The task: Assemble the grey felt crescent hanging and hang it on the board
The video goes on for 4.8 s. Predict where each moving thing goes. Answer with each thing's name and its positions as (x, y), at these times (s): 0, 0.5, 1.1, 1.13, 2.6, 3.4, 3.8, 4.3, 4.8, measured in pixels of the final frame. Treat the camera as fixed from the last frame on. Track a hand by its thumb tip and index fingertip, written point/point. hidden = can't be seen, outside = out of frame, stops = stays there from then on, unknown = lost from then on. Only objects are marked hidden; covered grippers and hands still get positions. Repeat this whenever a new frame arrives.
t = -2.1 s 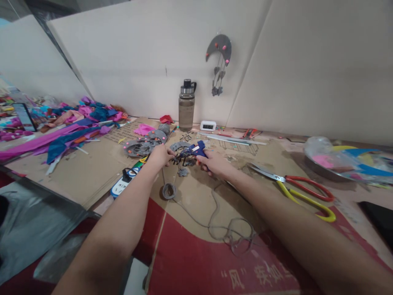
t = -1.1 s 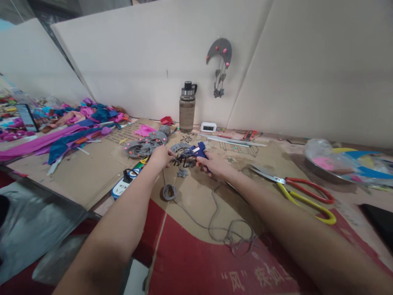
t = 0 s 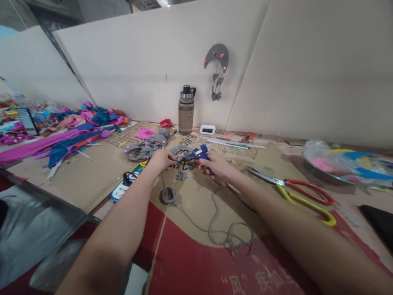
blue hot glue gun: (201, 154) (202, 154) (202, 154) (202, 154) (201, 154) (202, 155) (205, 153) (232, 155) (232, 161)
left hand: (176, 163)/(176, 162) (176, 163)/(176, 163) (176, 163)/(176, 162) (176, 163)/(176, 163) (176, 163)/(176, 163) (176, 164)/(176, 163) (176, 163)/(176, 163) (174, 153)/(174, 156) (172, 148)/(174, 149)
right hand: (199, 160)/(200, 162) (200, 160)/(200, 163) (201, 159)/(201, 162) (200, 159)/(200, 162) (200, 159)/(200, 161) (201, 160)/(200, 163) (205, 154)/(203, 158) (228, 159)/(230, 161) (231, 165)/(228, 161)

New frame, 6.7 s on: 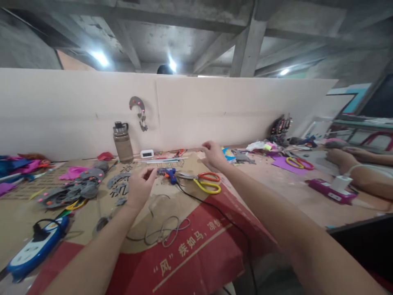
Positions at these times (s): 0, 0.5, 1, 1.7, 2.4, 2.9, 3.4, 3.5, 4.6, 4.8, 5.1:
small clear bag of pink beads: hidden hidden hidden (159, 177) (150, 163) (150, 170) (169, 180) (169, 179) (171, 188) stops
left hand: (157, 169)/(158, 171) (157, 170)/(158, 171) (149, 169)/(151, 170) (163, 168)/(163, 174) (143, 164)/(144, 169) (153, 169)/(149, 173) (169, 174)/(170, 183) (172, 176)/(169, 182) (172, 182)/(170, 188) (171, 182)/(169, 187) (173, 184)/(169, 194)

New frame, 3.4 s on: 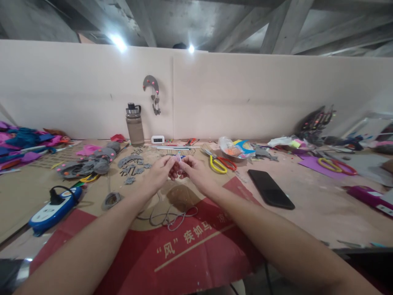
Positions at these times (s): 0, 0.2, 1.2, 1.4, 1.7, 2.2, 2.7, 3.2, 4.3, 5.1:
small clear bag of pink beads: (178, 163) (179, 163) (180, 172) (180, 173) (178, 173) (182, 166) (180, 169) (179, 173) (179, 167) (178, 168)
left hand: (179, 157)/(179, 167) (181, 160)/(178, 166) (181, 167)/(178, 172) (180, 166)/(177, 171) (182, 168)/(177, 179) (181, 165)/(174, 171) (176, 170)/(177, 178) (173, 160)/(173, 170) (177, 160)/(177, 163) (178, 162)/(176, 162)
right hand: (179, 160)/(181, 166) (180, 160)/(181, 166) (180, 166)/(185, 171) (179, 165)/(182, 171) (179, 170)/(181, 178) (183, 162)/(184, 168) (185, 166)/(187, 169) (185, 167)/(178, 171) (183, 163)/(180, 164) (183, 164)/(179, 164)

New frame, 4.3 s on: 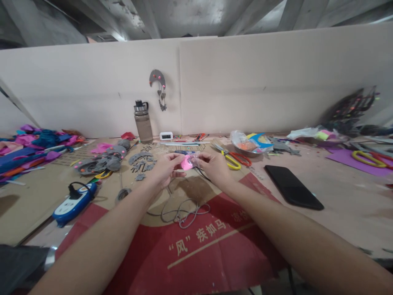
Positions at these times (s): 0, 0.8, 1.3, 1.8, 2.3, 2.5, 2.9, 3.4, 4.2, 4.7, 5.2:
small clear bag of pink beads: (188, 162) (187, 164) (189, 163) (188, 163) (188, 163) (188, 163) (187, 164) (186, 166) (189, 189) stops
tiny pink bead: hidden hidden hidden hidden hidden hidden hidden hidden (198, 152) (189, 158) (190, 158)
left hand: (186, 156)/(186, 158) (188, 157)/(185, 157) (186, 157)/(186, 159) (189, 157)/(188, 160) (189, 156)/(186, 157) (190, 158)/(188, 160) (189, 156)/(187, 159) (192, 160)/(188, 163) (190, 176)/(188, 178) (193, 158)/(192, 163) (191, 156)/(190, 161)
right hand: (193, 159)/(190, 160) (193, 160)/(188, 159) (192, 159)/(188, 157) (193, 160)/(189, 159) (191, 159)/(192, 163) (191, 160)/(190, 162) (191, 162)/(189, 162) (191, 163)/(191, 165) (198, 150)/(200, 153) (193, 159)/(189, 159) (192, 158)/(190, 157)

